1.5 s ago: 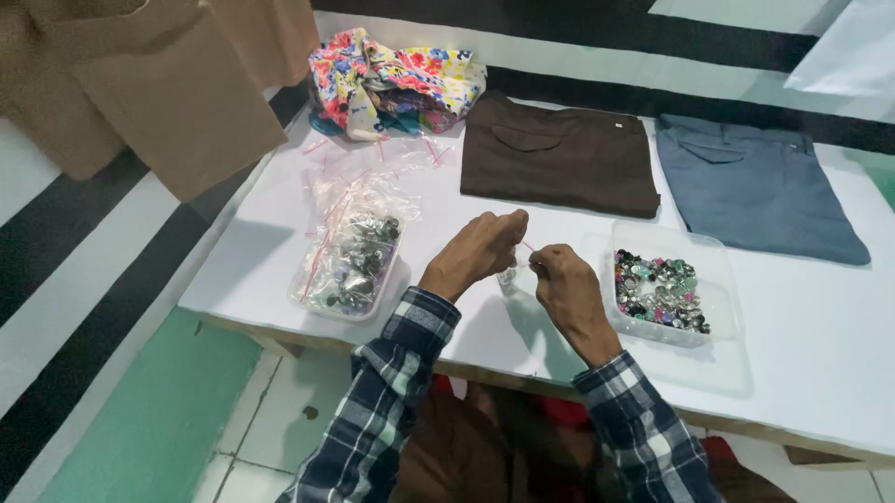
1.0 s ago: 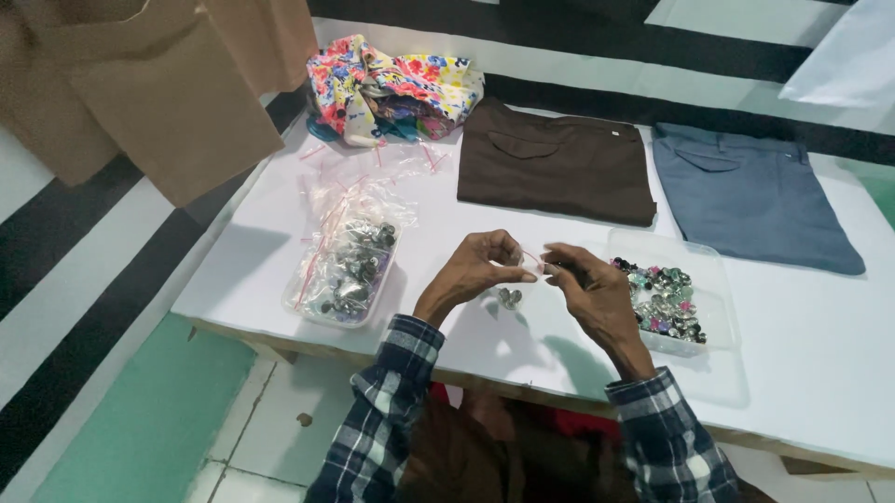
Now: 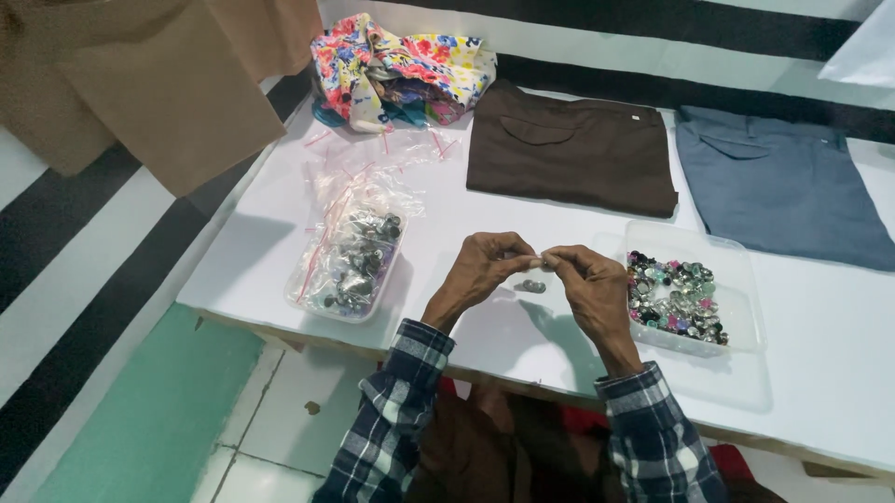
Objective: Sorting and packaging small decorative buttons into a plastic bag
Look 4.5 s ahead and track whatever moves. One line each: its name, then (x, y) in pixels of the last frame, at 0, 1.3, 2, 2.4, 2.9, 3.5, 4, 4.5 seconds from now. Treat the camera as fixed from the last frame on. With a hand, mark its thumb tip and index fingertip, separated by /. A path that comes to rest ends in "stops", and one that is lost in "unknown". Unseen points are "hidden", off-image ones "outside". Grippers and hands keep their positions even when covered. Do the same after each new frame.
small clear zip bag of buttons: (529, 278) (371, 246) (364, 255) (362, 246) stops
left hand: (542, 264)/(542, 257) (344, 222)/(334, 224) (340, 242)/(347, 230) (330, 226)/(335, 216) (332, 223)/(336, 212) (338, 218)/(332, 206) (335, 214)/(330, 202) (468, 240)/(470, 226)
right hand: (546, 257)/(542, 252) (386, 240)/(393, 224) (369, 273)/(366, 248) (380, 258)/(380, 223) (374, 251)/(381, 218) (375, 261)/(381, 225) (381, 260)/(389, 224) (492, 252)/(494, 227)

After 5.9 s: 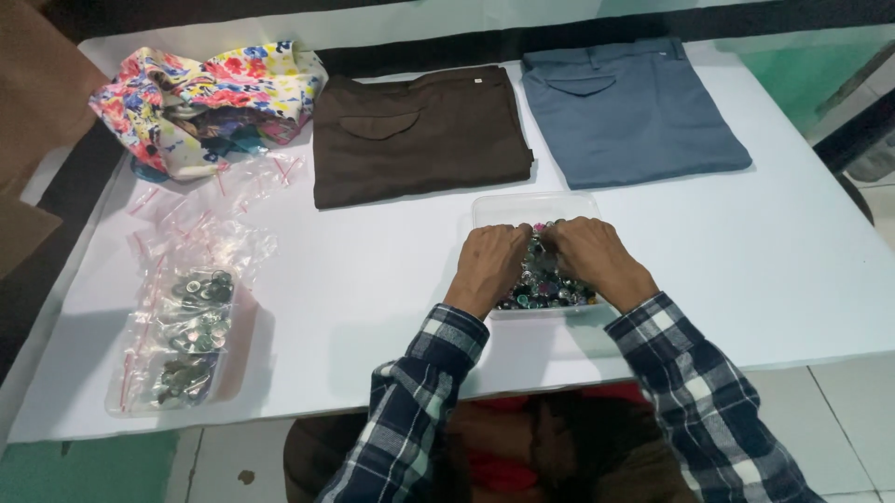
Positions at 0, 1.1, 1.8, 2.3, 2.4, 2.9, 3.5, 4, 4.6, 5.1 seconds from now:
small dark metallic button: hidden hidden hidden hidden hidden hidden (463, 249) (393, 270) (401, 278) (401, 272)
small dark metallic button: hidden hidden hidden hidden hidden hidden (468, 251) (397, 271) (411, 275) (408, 273)
left hand: (508, 251)/(515, 248) (520, 250)/(521, 253) (526, 253)/(529, 252) (519, 244)/(525, 246) (518, 244)/(527, 245) (525, 244)/(539, 220) (457, 258)/(460, 242) (378, 286)/(377, 272) (381, 288)/(387, 278) (388, 282)/(388, 268)
right hand: (565, 250)/(559, 246) (548, 258)/(556, 249) (560, 248)/(555, 236) (556, 256)/(548, 238) (561, 256)/(552, 242) (552, 246)/(548, 244) (465, 260)/(455, 246) (385, 279)/(386, 265) (403, 281)/(401, 267) (399, 281)/(401, 265)

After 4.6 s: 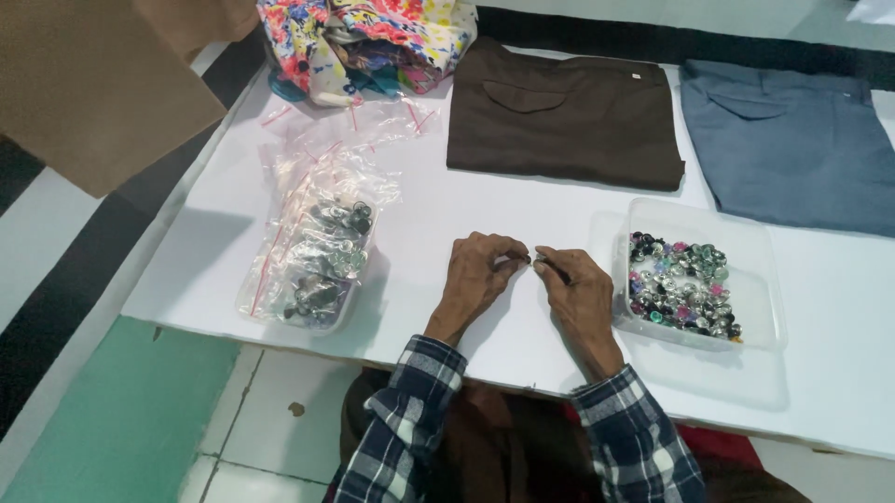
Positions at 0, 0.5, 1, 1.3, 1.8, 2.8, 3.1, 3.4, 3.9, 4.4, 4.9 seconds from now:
left hand: (518, 265)/(529, 257) (522, 261)/(527, 247) (523, 262)/(530, 248) (526, 266)/(530, 250) (524, 266)/(530, 253) (656, 279)/(669, 277) (648, 271)/(656, 276) (654, 261)/(654, 272) (651, 274)/(656, 274) (655, 263)/(656, 266) (672, 255)/(679, 258)
right hand: (538, 264)/(538, 249) (535, 263)/(539, 247) (534, 262)/(539, 248) (536, 262)/(545, 248) (540, 264)/(543, 250) (702, 308)/(694, 291) (701, 302)/(688, 292) (710, 283)/(692, 277) (693, 281)/(693, 279) (684, 284)/(692, 279) (713, 265)/(684, 252)

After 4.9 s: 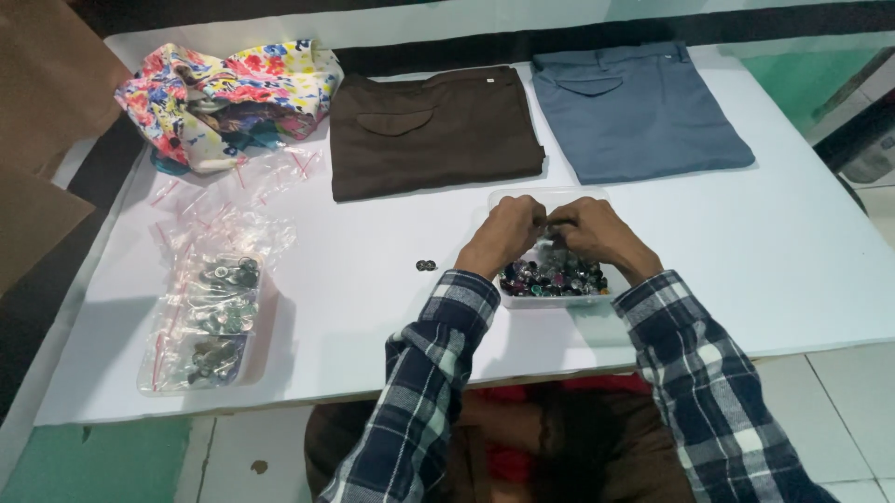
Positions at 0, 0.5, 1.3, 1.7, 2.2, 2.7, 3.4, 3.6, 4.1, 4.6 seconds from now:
small dark metallic button: hidden (530, 216) (412, 289) (405, 277) (406, 273) (410, 271) (417, 275) stops
small dark metallic button: (550, 226) (538, 217) (429, 283) (426, 272) stops
left hand: (534, 229)/(541, 230) (520, 219)/(533, 212) (403, 294)/(407, 288) (404, 283)/(403, 276) (407, 278)/(402, 274) (409, 279)/(404, 273) (470, 269)/(463, 258) (523, 262)/(538, 248) (526, 247)/(536, 241) (528, 243)/(534, 233)
right hand: (559, 231)/(539, 225) (542, 218)/(530, 206) (436, 286)/(434, 278) (434, 278)/(433, 265) (432, 278)/(434, 260) (433, 276)/(437, 260) (465, 313)/(462, 299) (567, 256)/(558, 250) (564, 252)/(559, 246) (561, 242)/(559, 245)

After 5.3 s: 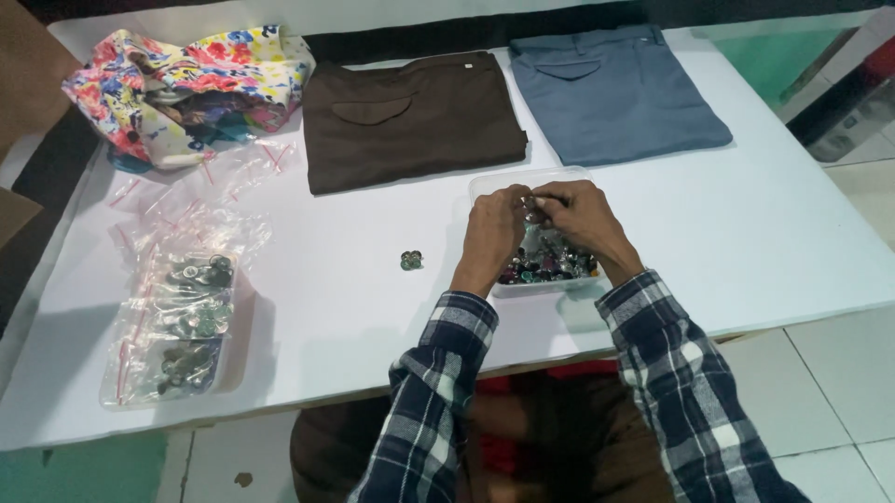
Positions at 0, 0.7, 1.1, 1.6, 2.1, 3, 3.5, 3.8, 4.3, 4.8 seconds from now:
small dark metallic button: (527, 201) hidden hidden hidden hidden hidden hidden hidden (412, 260) (416, 270)
small dark metallic button: hidden hidden hidden hidden hidden hidden (528, 207) (496, 223) (424, 260) (427, 268)
left hand: (519, 210)/(531, 194) (515, 211)/(521, 210) (517, 210)/(521, 210) (517, 208)/(521, 210) (518, 207)/(520, 207) (516, 202)/(516, 202) (514, 204)/(515, 202) (521, 197)/(529, 191) (403, 275)/(400, 267) (402, 276)/(403, 271)
right hand: (541, 201)/(527, 193) (559, 190)/(552, 189) (556, 219)/(544, 210) (540, 223)/(533, 213) (534, 228)/(531, 217) (536, 225)/(540, 225) (535, 210)/(521, 209) (547, 189)/(529, 182) (422, 272)/(416, 262) (428, 274)/(424, 264)

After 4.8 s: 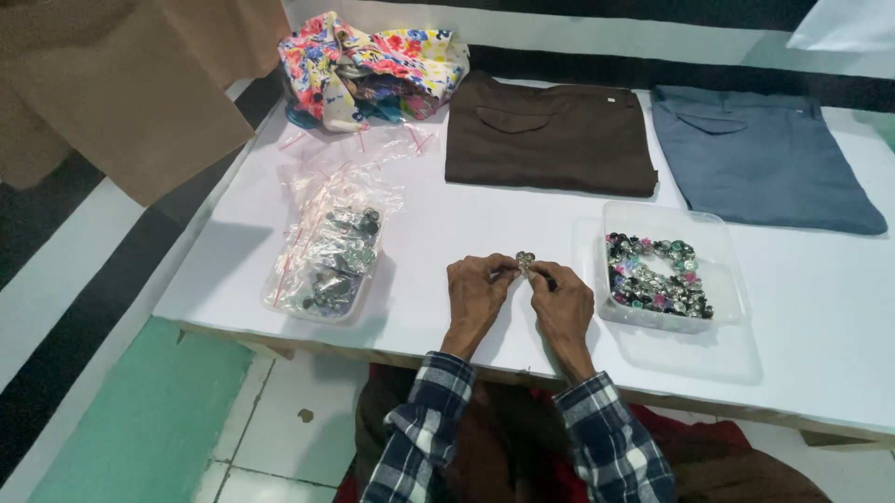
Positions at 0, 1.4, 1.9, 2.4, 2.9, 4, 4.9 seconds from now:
small dark metallic button: hidden hidden hidden hidden hidden (670, 232) (522, 277)
small dark metallic button: hidden hidden hidden hidden (677, 241) (683, 234) (531, 277)
left hand: (513, 271)/(517, 266) (512, 274)/(506, 260) (640, 264)/(653, 261) (638, 251)/(636, 258) (655, 250)/(662, 247) (663, 233)/(673, 231) (519, 282)/(525, 274)
right hand: (534, 276)/(532, 266) (528, 272)/(537, 259) (662, 254)/(662, 247) (655, 272)/(656, 266) (680, 241)/(669, 228) (685, 237)/(678, 223) (537, 282)/(536, 275)

